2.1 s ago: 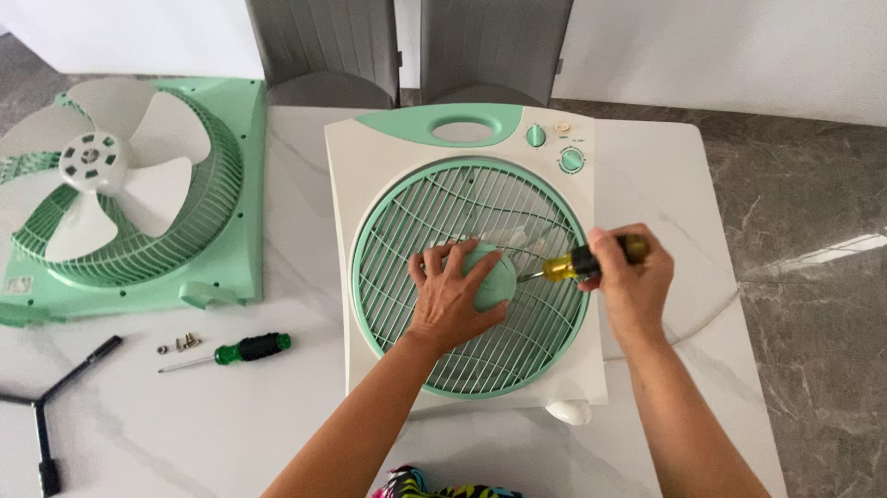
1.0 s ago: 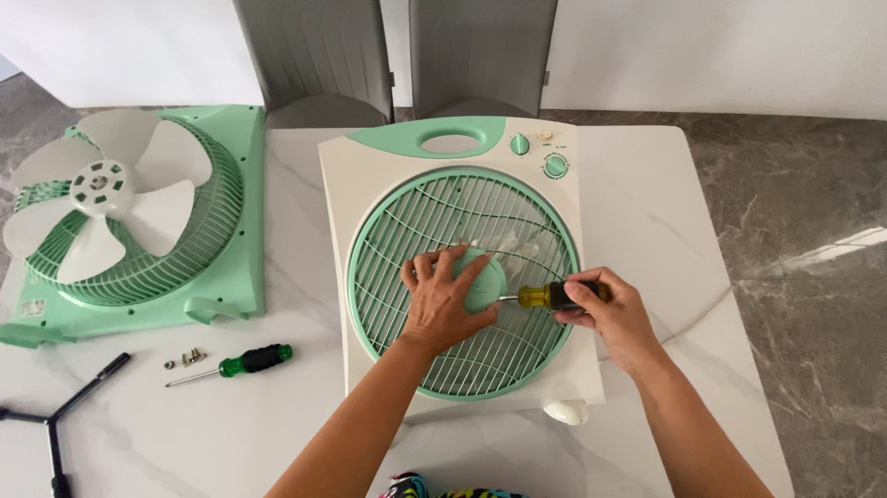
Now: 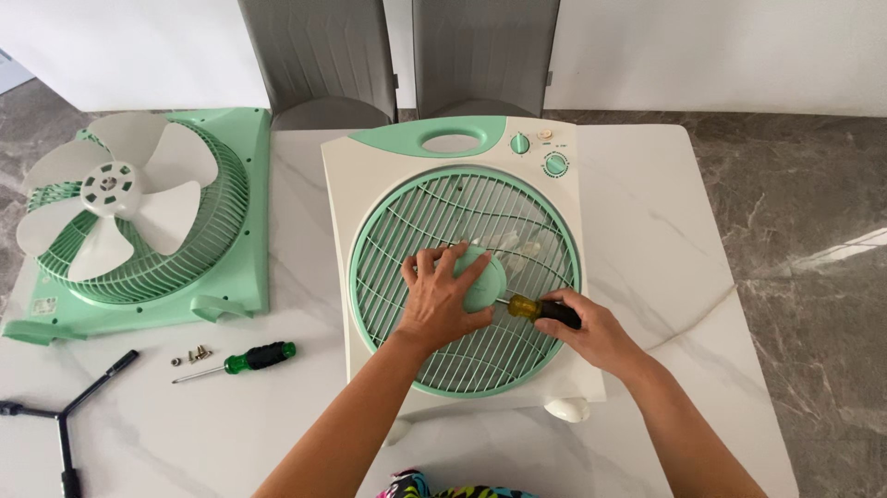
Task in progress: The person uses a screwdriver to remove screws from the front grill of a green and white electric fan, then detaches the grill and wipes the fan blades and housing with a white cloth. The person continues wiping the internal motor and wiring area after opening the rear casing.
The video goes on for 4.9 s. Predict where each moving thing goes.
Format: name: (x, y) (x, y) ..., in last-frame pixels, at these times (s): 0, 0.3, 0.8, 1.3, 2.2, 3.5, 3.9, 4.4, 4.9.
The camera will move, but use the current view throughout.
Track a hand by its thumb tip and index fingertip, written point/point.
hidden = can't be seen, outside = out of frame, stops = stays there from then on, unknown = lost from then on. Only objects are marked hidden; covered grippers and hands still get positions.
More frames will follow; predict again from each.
yellow and black screwdriver: (538, 308) (538, 311) (549, 315) (462, 355) (43, 394) (15, 395) stops
round green hub cap: (477, 278) (477, 279) (468, 276) (384, 285) (151, 400) (165, 390) (160, 391) stops
left hand: (487, 317)/(487, 259) (485, 320)/(485, 262) (470, 284)/(470, 248) (349, 277)/(365, 269) (135, 412)/(134, 409) (152, 408)/(145, 402) (148, 411)/(145, 402) stops
right hand: (536, 324)/(541, 309) (537, 325)/(541, 311) (545, 320)/(549, 301) (499, 319)/(496, 314) (231, 346)/(236, 321) (206, 359)/(201, 353) (210, 357)/(210, 349) (146, 396)/(148, 390) (212, 360)/(196, 354)

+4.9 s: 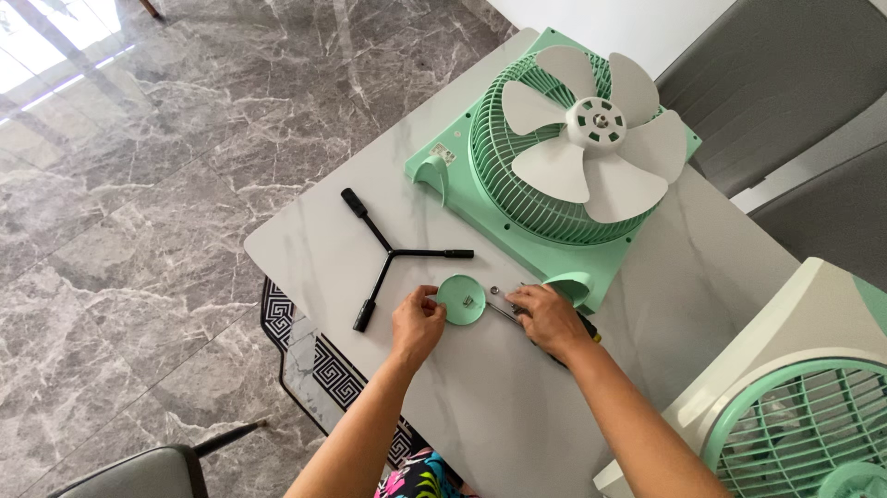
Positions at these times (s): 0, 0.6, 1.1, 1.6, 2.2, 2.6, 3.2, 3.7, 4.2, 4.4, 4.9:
green and black screwdriver: (557, 357) (557, 357) (557, 357) (557, 357) (557, 357) (557, 357) (557, 357) (556, 341) (626, 408) outside outside
left hand: (441, 306)/(437, 292) (442, 308)/(438, 293) (443, 309)/(439, 293) (441, 308)/(440, 293) (441, 308)/(440, 293) (441, 306)/(440, 292) (440, 305)/(438, 289) (437, 301)/(435, 283) (584, 338)/(581, 326) (718, 407)/(709, 410) outside
right hand: (519, 318)/(507, 299) (516, 314)/(518, 308) (473, 305)/(476, 301) (498, 294)/(494, 286) (487, 288)/(484, 278) (494, 280)/(494, 277) (486, 288)/(485, 283) (535, 339)/(531, 321) (600, 381)/(597, 360) (718, 457)/(711, 427) outside

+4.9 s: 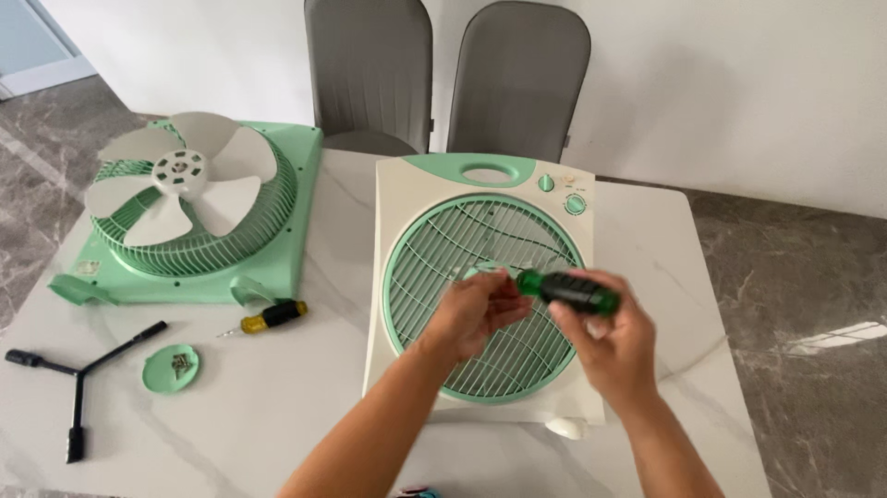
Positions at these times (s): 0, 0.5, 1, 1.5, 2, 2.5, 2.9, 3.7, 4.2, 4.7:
green and black screwdriver: (554, 288) (564, 273) (558, 273) (550, 275) (545, 275) (544, 275) (552, 274) (538, 272) stops
left hand: (501, 270)/(513, 284) (511, 324)/(498, 278) (509, 321)/(499, 286) (507, 318)/(501, 291) (508, 317)/(501, 293) (508, 317)/(506, 295) (507, 310)/(506, 297) (503, 304)/(504, 297) stops
right hand: (553, 307)/(567, 275) (562, 277)/(575, 266) (557, 279)/(574, 263) (551, 290)/(567, 263) (553, 292)/(563, 270) (549, 272)/(564, 245) (559, 282)/(583, 248) (534, 287)/(533, 249) (529, 287)/(536, 246) (527, 284)/(536, 240)

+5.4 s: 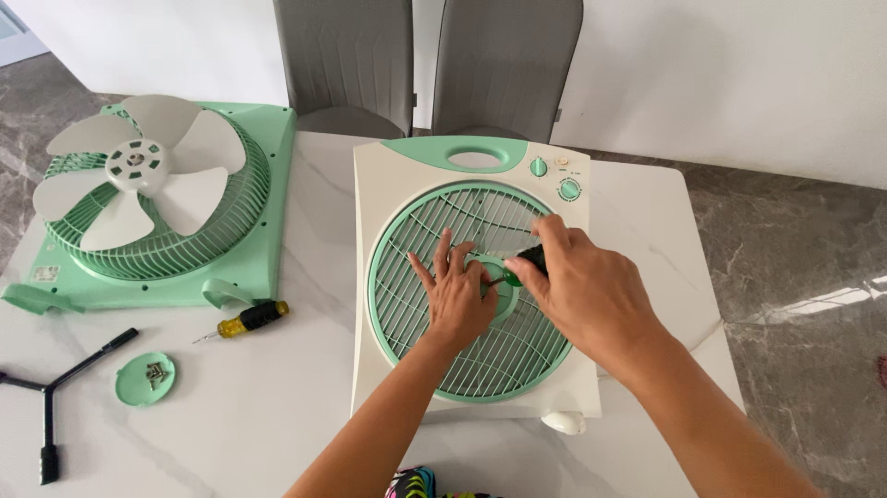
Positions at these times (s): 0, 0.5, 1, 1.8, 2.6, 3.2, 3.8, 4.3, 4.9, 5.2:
green and black screwdriver: (524, 267) (525, 266) (524, 264) (479, 257) (170, 323) (188, 293) (495, 274) (564, 278) (544, 281) (535, 288)
left hand: (491, 290)/(483, 287) (493, 290)/(486, 286) (494, 288)/(484, 283) (403, 298)/(401, 295) (135, 383)/(136, 377) (106, 354)/(110, 344) (409, 291)/(414, 280) (489, 303)/(491, 280) stops
right hand: (526, 273)/(550, 241) (526, 264)/(545, 235) (520, 272)/(541, 230) (486, 250)/(512, 221) (166, 319)/(193, 292) (194, 287)/(212, 261) (501, 275)/(525, 250) (565, 279)/(587, 258) (544, 285)/(565, 262) (524, 291)/(572, 283)

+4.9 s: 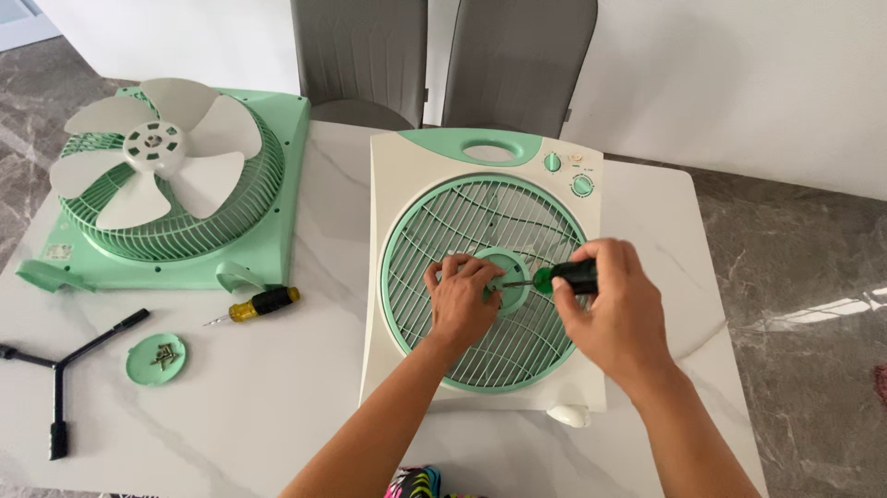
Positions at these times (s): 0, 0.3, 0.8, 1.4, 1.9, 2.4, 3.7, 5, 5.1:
right hand: (557, 282)/(579, 259) (537, 287)/(585, 280) (545, 291)/(579, 285) (553, 294)/(584, 268) (546, 290)/(577, 236) (558, 289)/(590, 251) (545, 273)/(578, 246) (534, 281)/(569, 233) (552, 272)/(573, 241)

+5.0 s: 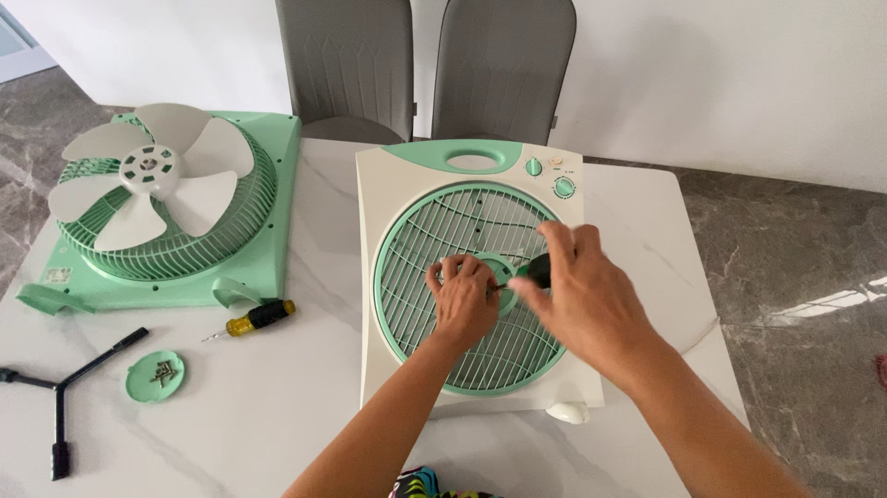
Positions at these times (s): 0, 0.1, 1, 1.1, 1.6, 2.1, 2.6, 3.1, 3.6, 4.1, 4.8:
green and black screwdriver: (534, 274) (535, 274) (490, 267) (438, 271) (157, 329) (106, 338) (188, 302) (441, 266) (522, 264) stops
left hand: (496, 295)/(493, 288) (496, 294)/(492, 286) (428, 287)/(424, 284) (383, 296)/(377, 292) (142, 387)/(136, 380) (137, 387)/(138, 386) (149, 344)/(152, 341) (364, 291)/(359, 287) (474, 300)/(464, 268) (479, 303)/(476, 274) (481, 306)/(478, 278)
right hand: (521, 283)/(552, 236) (537, 274)/(556, 243) (499, 268)/(515, 237) (446, 268)/(459, 238) (160, 317)/(170, 294) (103, 331)/(118, 311) (191, 290)/(208, 274) (450, 259)/(467, 244) (520, 260)/(537, 243) stops

